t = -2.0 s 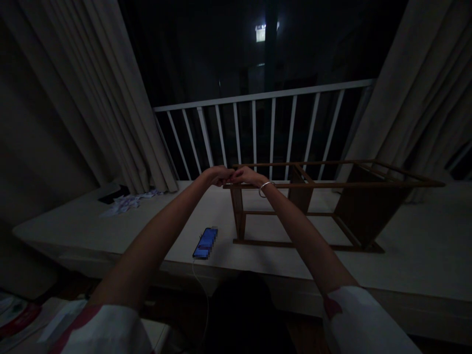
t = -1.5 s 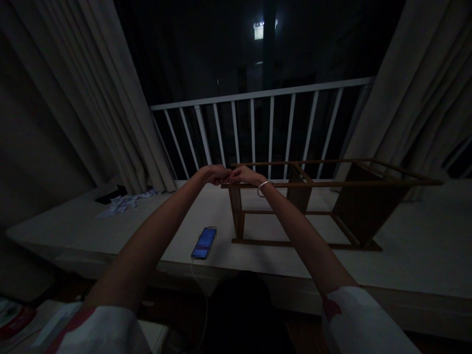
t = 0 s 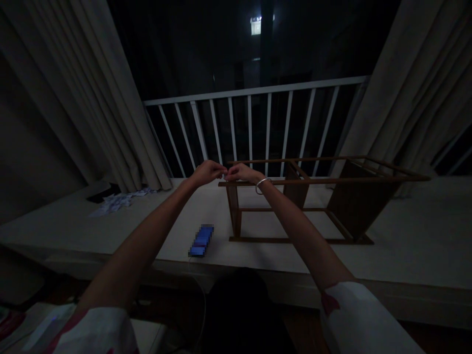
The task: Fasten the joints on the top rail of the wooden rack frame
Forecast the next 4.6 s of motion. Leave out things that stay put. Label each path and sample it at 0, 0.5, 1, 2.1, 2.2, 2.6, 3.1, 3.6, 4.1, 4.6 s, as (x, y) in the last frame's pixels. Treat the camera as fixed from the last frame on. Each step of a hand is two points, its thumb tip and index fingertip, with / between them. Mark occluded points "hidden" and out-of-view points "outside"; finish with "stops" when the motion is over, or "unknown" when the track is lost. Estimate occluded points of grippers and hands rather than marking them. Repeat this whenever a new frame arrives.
left hand: (224, 173)/(226, 174) (227, 173)/(226, 172) (233, 173)/(225, 169) (236, 172)/(224, 168) (235, 172)/(224, 168) (229, 172)/(225, 176) (229, 173)/(226, 177) (231, 177)/(228, 175) (227, 173)/(230, 171) (226, 174)/(233, 174)

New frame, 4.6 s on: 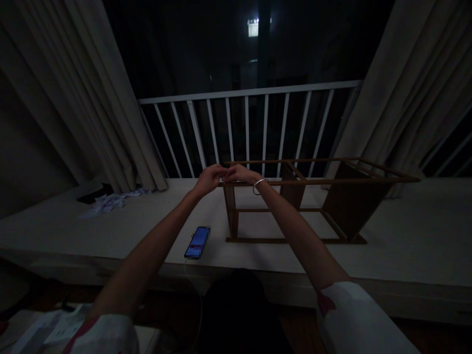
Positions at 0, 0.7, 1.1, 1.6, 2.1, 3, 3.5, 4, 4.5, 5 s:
small metal hex key: hidden hidden (222, 174) (222, 175) (222, 174) hidden hidden hidden (223, 165) (225, 165)
left hand: (222, 174)/(230, 175) (224, 174)/(229, 171) (224, 175)/(225, 171) (224, 175)/(225, 171) (223, 173)/(225, 173) (224, 172)/(224, 174) (224, 172)/(224, 176) (224, 173)/(224, 176) (223, 165)/(224, 166) (221, 183)/(225, 177)
right hand: (225, 181)/(225, 181) (225, 181)/(228, 180) (225, 181)/(226, 181) (225, 183)/(222, 181) (226, 182)/(223, 181) (225, 183)/(224, 183) (226, 183)/(224, 183) (225, 183)/(225, 183) (226, 175)/(224, 175) (226, 170)/(225, 172)

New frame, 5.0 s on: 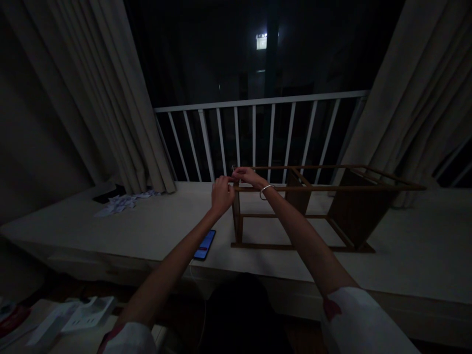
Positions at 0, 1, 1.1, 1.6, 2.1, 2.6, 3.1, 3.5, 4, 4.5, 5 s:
wooden shelf rack: (298, 201) (292, 203) (292, 202) (287, 203) (278, 202) (270, 200) (263, 200) (261, 199) (262, 200) (261, 201) (258, 203)
small metal hex key: (234, 169) (267, 153) (286, 153) (310, 177) (295, 176) (288, 176) (275, 172) (273, 173) stops
left hand: (230, 187)/(234, 181) (251, 185)/(250, 186) (250, 183)/(249, 185) (243, 176)/(242, 181) (233, 175)/(234, 178) (227, 174)/(227, 178) (251, 188)/(247, 189) (261, 192)/(256, 194) (260, 192)/(255, 194) (259, 193)/(255, 195) (259, 196)/(254, 198)
right hand: (235, 174)/(234, 177) (272, 159)/(272, 162) (292, 160)/(291, 163) (317, 186)/(317, 187) (300, 182)/(303, 184) (290, 180)/(294, 182) (279, 178)/(282, 180) (276, 178)/(280, 181) (275, 179)/(278, 181) unknown

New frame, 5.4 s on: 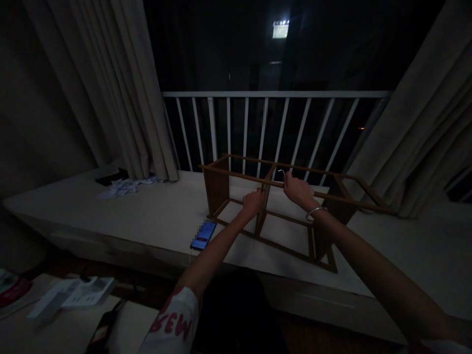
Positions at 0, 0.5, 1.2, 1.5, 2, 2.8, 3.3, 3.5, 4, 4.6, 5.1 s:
small screw: hidden hidden hidden hidden hidden hidden hidden (198, 198) (261, 175) (263, 175) hidden
left hand: (266, 192)/(260, 194) (222, 194)/(218, 199) (197, 230)/(198, 228) (198, 229)/(200, 227) unknown

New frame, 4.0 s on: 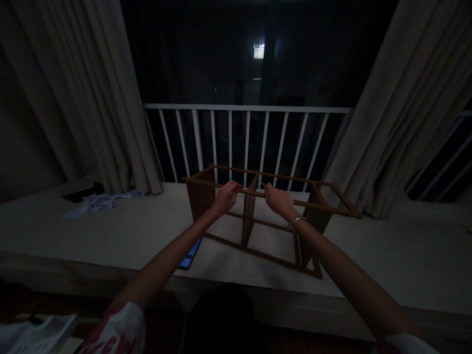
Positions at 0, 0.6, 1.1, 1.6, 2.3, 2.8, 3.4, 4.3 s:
small screw: (242, 188) (245, 187) hidden hidden hidden hidden (251, 192) (253, 192)
left hand: (239, 190)/(243, 190) (243, 186)/(245, 187) (242, 188)/(246, 189) (244, 189)/(249, 190) (244, 195)/(249, 191) (245, 195)/(249, 193) (244, 194)/(251, 192) (253, 194)/(251, 193)

